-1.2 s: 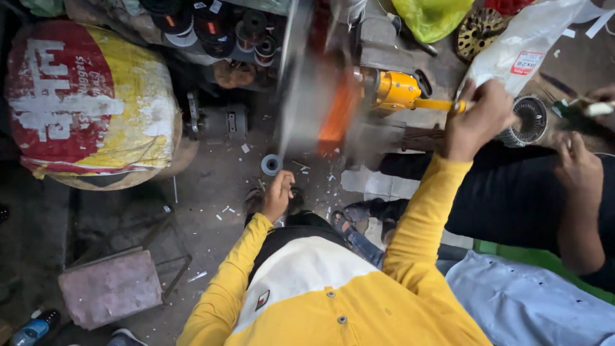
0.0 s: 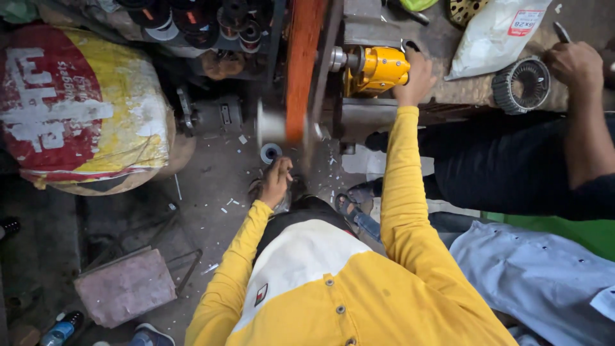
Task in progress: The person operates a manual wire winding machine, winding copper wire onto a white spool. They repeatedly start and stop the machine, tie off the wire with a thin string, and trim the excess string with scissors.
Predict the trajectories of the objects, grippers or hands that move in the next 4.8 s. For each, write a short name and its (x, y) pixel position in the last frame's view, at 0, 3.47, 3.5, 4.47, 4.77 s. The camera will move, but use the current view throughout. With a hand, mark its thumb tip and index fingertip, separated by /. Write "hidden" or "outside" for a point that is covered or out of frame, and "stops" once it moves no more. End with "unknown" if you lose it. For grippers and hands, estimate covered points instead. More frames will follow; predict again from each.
winding arm with white spools and copper coil: (307, 58) (316, 49) (315, 52) (318, 51) (321, 46)
yellow crank with wooden handle: (413, 77) (422, 127) stops
right hand: (398, 61)/(406, 52) (357, 6)/outside (359, 2)/outside (353, 26)/(358, 0) (362, 11)/(369, 8)

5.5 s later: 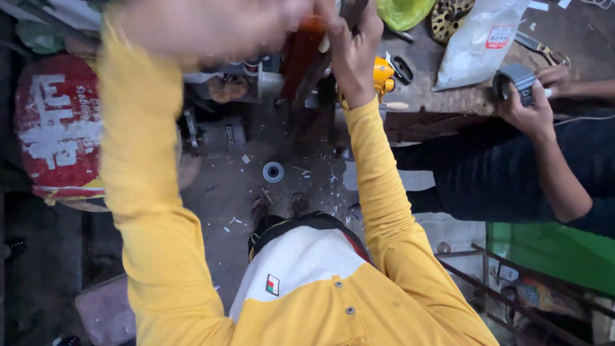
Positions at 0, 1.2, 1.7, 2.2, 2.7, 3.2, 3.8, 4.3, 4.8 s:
winding arm with white spools and copper coil: (306, 58) (303, 59) (304, 53) (318, 52) (320, 61) (307, 70) (299, 64) (276, 50) (279, 53)
right hand: (335, 20)/(340, 4) (317, 130)/(320, 121) (302, 179)/(294, 169) (309, 172)/(299, 159) (310, 177)/(298, 166) (362, 183)/(351, 173) (384, 24)/(384, 18) outside (406, 31)/(404, 18)

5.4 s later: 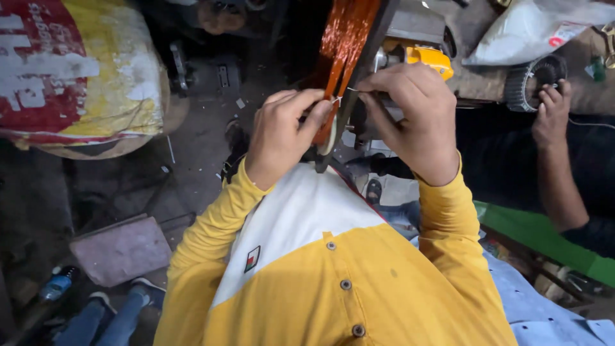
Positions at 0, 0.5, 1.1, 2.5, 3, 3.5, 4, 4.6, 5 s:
winding arm with white spools and copper coil: (346, 38) (352, 38) (368, 43) (346, 35) stops
thin white string: (352, 90) (342, 85) (350, 81) (351, 93) (338, 93) (344, 94) (335, 87) (344, 89) (339, 89)
left hand: (327, 103)/(321, 96) (333, 102)/(327, 92) (332, 85)/(341, 63) (346, 101)/(343, 88) (328, 107)/(322, 97) (328, 103)/(333, 81) (303, 81)/(289, 89) (341, 105)/(343, 90) (342, 106)/(343, 91)
right hand: (366, 91)/(370, 83) (353, 87)/(357, 81) (352, 91)/(357, 83) (360, 98)/(360, 86) (352, 96)/(352, 85) (356, 101)/(359, 90) (360, 100)/(361, 91) (354, 106)/(359, 93) (355, 102)/(360, 92)

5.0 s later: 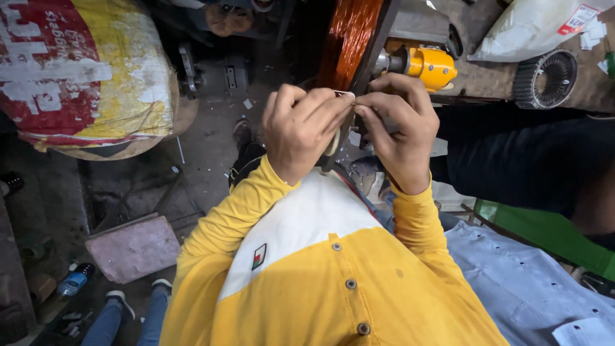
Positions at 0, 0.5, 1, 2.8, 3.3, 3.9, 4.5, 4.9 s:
black-handled scissors: (454, 37) (454, 37) (454, 37) hidden (437, 24) (485, 75) (338, 196) (323, 159)
thin white string: (344, 93) (353, 91) (370, 94) (332, 84) (328, 81) (333, 77) (333, 91) (330, 86)
left hand: (348, 110)/(348, 95) (319, 99)/(317, 88) (335, 107)/(335, 95) (316, 114)/(318, 110) (304, 117)/(301, 113) (306, 113)/(301, 114) (305, 122)/(302, 114) (303, 120)/(294, 122)
right hand: (360, 106)/(365, 97) (386, 93)/(386, 88) (355, 135)/(343, 117) unknown

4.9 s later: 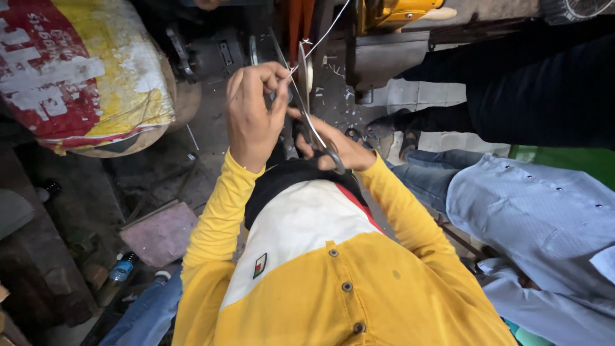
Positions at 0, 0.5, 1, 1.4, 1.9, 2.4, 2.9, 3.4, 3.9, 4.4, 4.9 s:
winding arm with white spools and copper coil: (300, 12) (300, 12) (300, 12) outside outside outside outside outside outside outside outside
black-handled scissors: (307, 117) (327, 136) outside outside outside outside stops
thin white string: (319, 41) (319, 49) outside hidden hidden hidden hidden hidden hidden hidden hidden
left hand: (285, 80)/(273, 83) (304, 82)/(284, 85) unknown
right hand: (319, 169)/(289, 111) (333, 190)/(307, 119) (503, 56)/(580, 0) (474, 22)/outside outside (411, 81)/(409, 70) (317, 76)/(329, 49) (323, 68)/(328, 41) (322, 97)/(304, 70) outside (415, 8)/(418, 5)

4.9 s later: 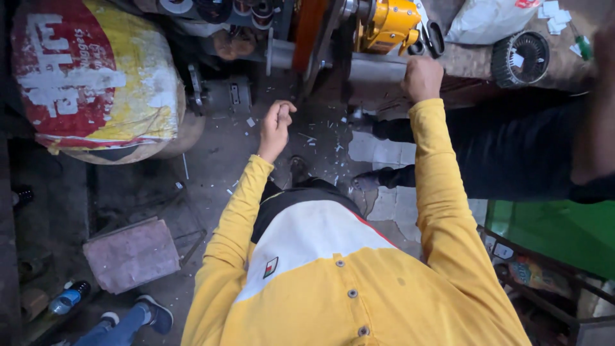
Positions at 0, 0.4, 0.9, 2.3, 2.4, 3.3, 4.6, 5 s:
winding arm with white spools and copper coil: (311, 14) (307, 17) outside (326, 25) (327, 24) (319, 1) (326, 29) (341, 3)
yellow crank with wooden handle: (419, 71) (415, 70) (422, 74) outside outside (420, 73) (435, 14) (420, 49)
left hand: (286, 108)/(291, 109) (283, 108)/(286, 112) (285, 113)/(289, 116) (289, 120)/(293, 121) (288, 121)/(292, 123) (285, 130)/(290, 131) (288, 134)/(291, 135) (287, 138)/(291, 139)
right hand: (405, 72)/(408, 70) (403, 75)/(406, 71) (410, 70)/(414, 70) outside outside (412, 65)/(413, 73) (427, 8)/(428, 5) (414, 52)/(412, 49)

